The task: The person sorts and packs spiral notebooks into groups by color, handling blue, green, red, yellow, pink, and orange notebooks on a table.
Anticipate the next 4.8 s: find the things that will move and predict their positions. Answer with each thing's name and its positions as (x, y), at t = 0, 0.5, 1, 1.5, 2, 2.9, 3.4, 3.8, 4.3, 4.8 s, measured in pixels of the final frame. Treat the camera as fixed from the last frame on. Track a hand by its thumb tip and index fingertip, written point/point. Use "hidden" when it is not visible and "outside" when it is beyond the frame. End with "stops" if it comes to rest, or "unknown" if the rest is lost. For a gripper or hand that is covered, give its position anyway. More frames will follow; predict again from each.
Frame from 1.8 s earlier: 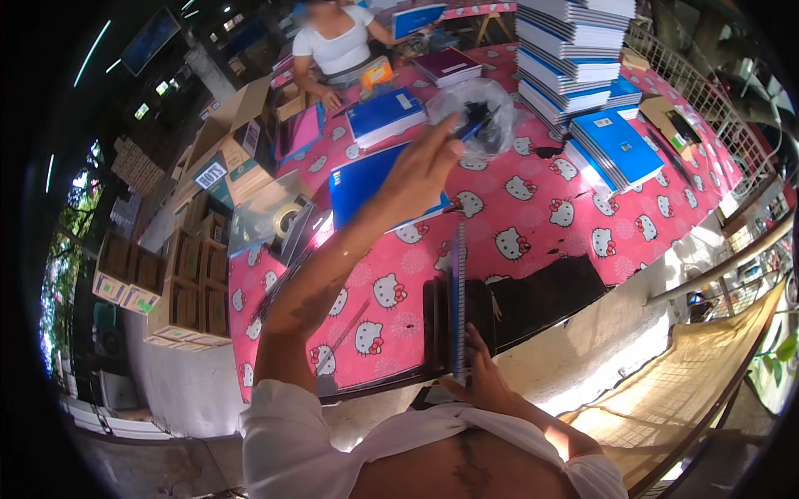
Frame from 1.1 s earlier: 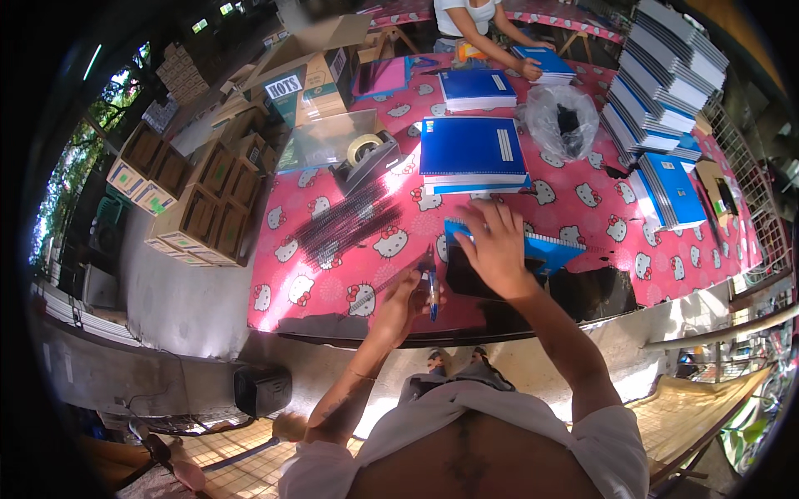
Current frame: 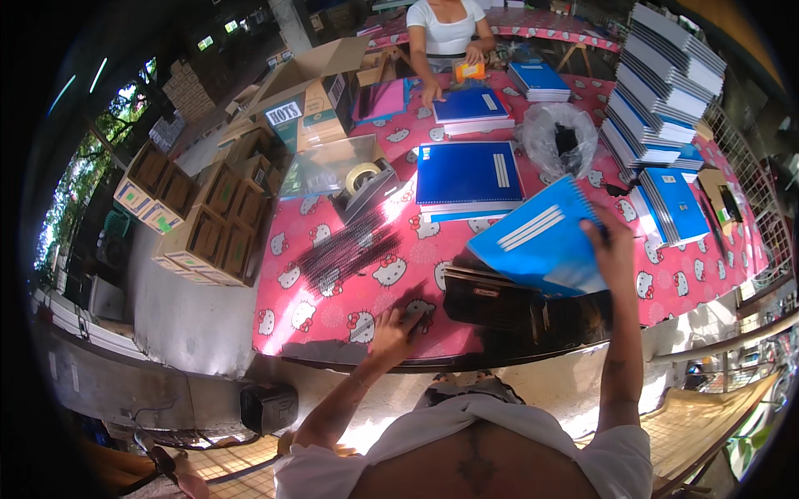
light blue spiral notebook: (543, 241) (611, 279) stops
dark blue spiral notebook: (468, 173) (477, 171) (475, 170) (477, 170) (506, 129) (556, 254) (499, 262) (504, 265) (519, 264) (519, 262)
black notebook holder stand: (489, 299) (494, 293) (500, 291) (499, 291) (505, 289) (503, 299) stops
thin black spiral coil: hidden hidden hidden hidden hidden hidden hidden (392, 265) (422, 257) (435, 249)
left hand: (418, 328)/(418, 310) (467, 202)/(469, 190) (467, 201)/(470, 190) (473, 206)/(472, 196) (479, 137)/(476, 132) (542, 230)/(549, 223) (435, 274)/(418, 249) (406, 275)/(402, 257) (431, 261)/(432, 247) (437, 251)/(437, 244)
right hand: (584, 222)/(586, 205) (509, 300)/(508, 272) (515, 287)/(514, 264) (517, 290)/(515, 267) (526, 277)/(541, 232) (554, 278)/(555, 267) (529, 282)/(543, 260) (541, 275)/(566, 251) (457, 250)/(455, 240) (457, 246)/(454, 240)

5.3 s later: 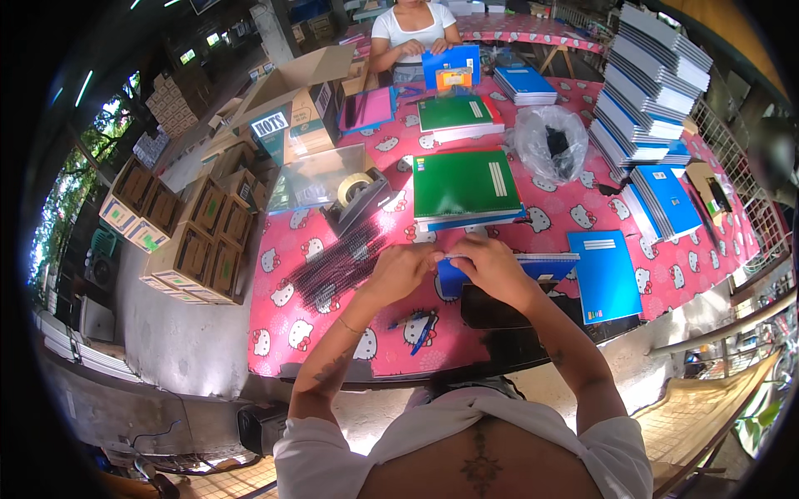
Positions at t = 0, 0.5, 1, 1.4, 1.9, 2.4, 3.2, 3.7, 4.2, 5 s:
dark blue spiral notebook: (524, 268) (526, 268) (485, 269) (485, 269) (486, 269) (481, 263) (500, 269) (514, 269) (503, 265) (507, 265)
thin black spiral coil: (437, 256) (441, 254) (454, 254) (453, 252) (460, 252) (462, 248) (450, 262) (497, 255) (494, 250) (511, 251)
left hand: (437, 263)/(437, 250) (442, 263)/(441, 251) (451, 266)/(448, 246) (452, 245)/(445, 224) (466, 259)/(455, 224) (478, 282)/(455, 241) (486, 309)/(480, 276) (492, 261)/(487, 251) (495, 265)/(484, 233) (511, 274)/(498, 230)
right hand: (458, 262)/(454, 252) (462, 262)/(457, 257) (486, 263)/(477, 254) (489, 264)/(482, 253) (496, 263)/(493, 256) (495, 259)/(493, 250) (533, 257)/(543, 215) (535, 278)/(530, 259) stops

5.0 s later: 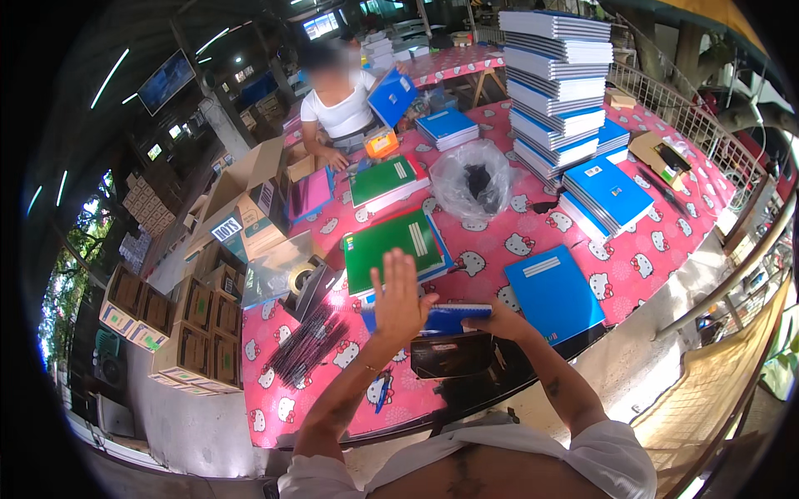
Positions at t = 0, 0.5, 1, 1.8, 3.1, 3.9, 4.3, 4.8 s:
dark blue spiral notebook: (439, 318) (440, 319) (415, 316) (464, 333) (456, 331) (558, 293) stops
green spiral notebook: (390, 247) (390, 247) (390, 247) (390, 247) (390, 247) (409, 252) (472, 307) (465, 313)
black notebook holder stand: (453, 356) (453, 356) (453, 356) (476, 366) (455, 363) stops
thin black spiral coil: (437, 306) (443, 308) (421, 305) (455, 328) (446, 328) hidden hidden hidden
left hand: (443, 326)/(418, 291) (456, 302)/(427, 262) (486, 328)/(466, 287) (435, 369)/(433, 355) (377, 385)/(373, 370) (387, 250)/(387, 238) (455, 295)/(456, 281) (450, 309)/(453, 297)
right hand: (462, 325)/(456, 308) (461, 325)/(454, 309) (467, 330)/(458, 306) (451, 410)/(446, 387) (458, 335)/(445, 323) (498, 296)/(507, 254) (505, 323)/(504, 305) (490, 329)/(490, 312)

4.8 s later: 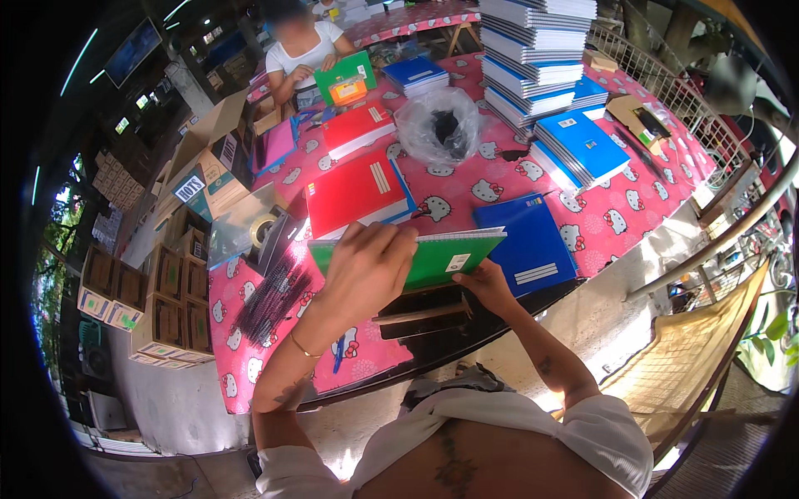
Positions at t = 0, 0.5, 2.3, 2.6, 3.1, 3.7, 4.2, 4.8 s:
green spiral notebook: (427, 258) (387, 289) (388, 283) (403, 277) stops
thin black spiral coil: hidden hidden (276, 286) (306, 300) (307, 296) (321, 293) (318, 292) (332, 288)
left hand: (408, 250)/(411, 237) (333, 310)/(317, 294) (283, 287)/(280, 279) (314, 306)/(312, 295) (310, 299)/(309, 291) (323, 301)/(322, 291) (327, 297)/(321, 285) (334, 296)/(330, 282)
right hand: (455, 277)/(454, 259) (432, 291)/(439, 265) (357, 332)/(344, 307) (341, 288)/(338, 281) (339, 295)/(335, 283) (339, 290)/(339, 281) (344, 289)/(341, 280) (348, 293)/(348, 284)

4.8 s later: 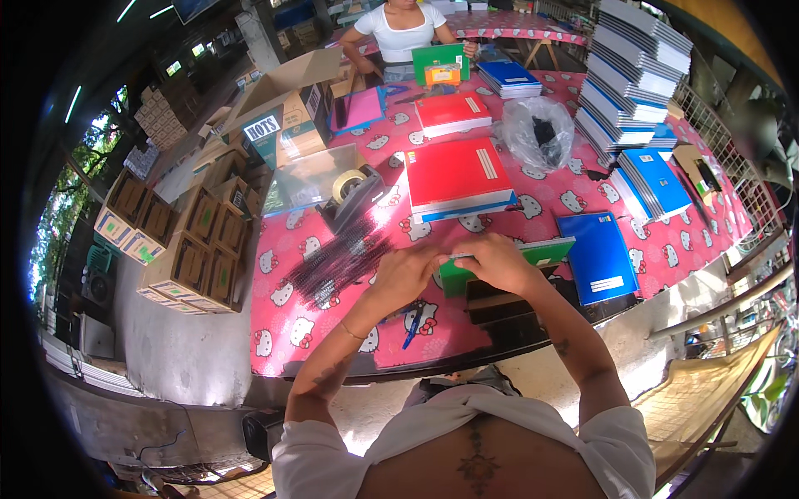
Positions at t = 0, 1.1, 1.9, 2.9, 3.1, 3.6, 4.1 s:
green spiral notebook: (522, 258) (490, 260) (499, 259) (508, 257) (505, 257) (517, 254) (516, 255)
thin black spiral coil: (442, 256) (451, 248) (468, 244) (477, 243) (472, 244) (497, 240) (494, 242)
left hand: (444, 264)/(441, 250) (470, 263)/(444, 225) (479, 245)/(462, 208) (516, 257)/(503, 221) (512, 253)/(494, 210) (519, 251)/(504, 242) (511, 254)/(503, 241)
right hand: (458, 264)/(458, 255) (483, 257)/(475, 250) (512, 253)/(506, 243) (531, 263)/(526, 249) (532, 261)/(527, 248) (531, 260)/(525, 250) (536, 257)/(529, 244)

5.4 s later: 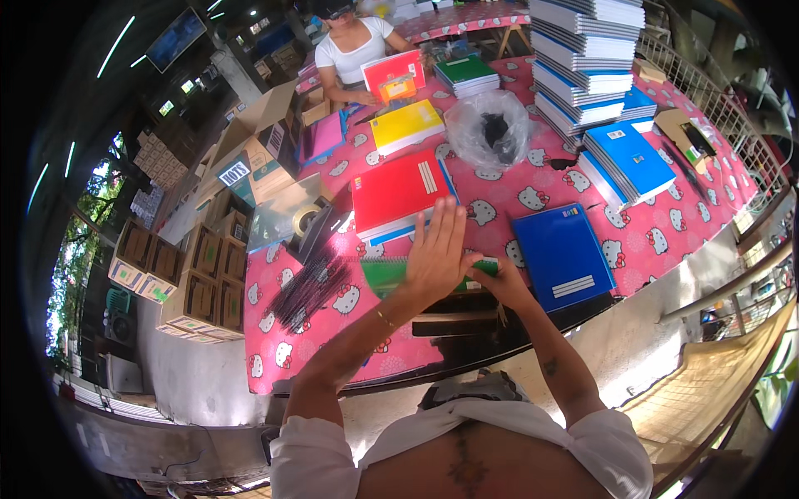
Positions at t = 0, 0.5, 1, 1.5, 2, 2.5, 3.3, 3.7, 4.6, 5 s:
green spiral notebook: (402, 274) (445, 286) (452, 295) (444, 296) (446, 300) (571, 232) (557, 259) stops
red spiral notebook: (399, 191) (399, 191) (399, 191) (399, 191) (399, 191) (399, 191) (387, 177) (443, 257) (446, 283) (396, 299)
blue-handled pliers: (362, 345) (362, 345) (373, 332) (376, 339) (364, 315) (342, 337) stops
black notebook holder stand: (458, 314) (458, 314) (450, 332) (443, 319) stops
thin black spiral coil: (412, 259) (436, 278) (451, 286) (447, 279) (449, 281) (623, 218) hidden hidden hidden hidden
left hand: (480, 273)/(462, 226) (461, 306)/(433, 270) (380, 329)/(370, 313) (363, 326)/(379, 324) (370, 307)/(383, 305) (393, 271)/(387, 253) (384, 199)/(383, 194) (406, 232)/(407, 223) (373, 303)/(364, 284) (321, 281)/(317, 274)
right hand: (469, 277)/(465, 274) (475, 295)/(480, 280) (423, 337)/(409, 323) (385, 286)/(389, 278) (387, 289)/(388, 277) (613, 195)/(615, 189) (453, 291)/(457, 251) (488, 276)/(489, 264) (474, 296)/(485, 277) (391, 317)/(388, 281)

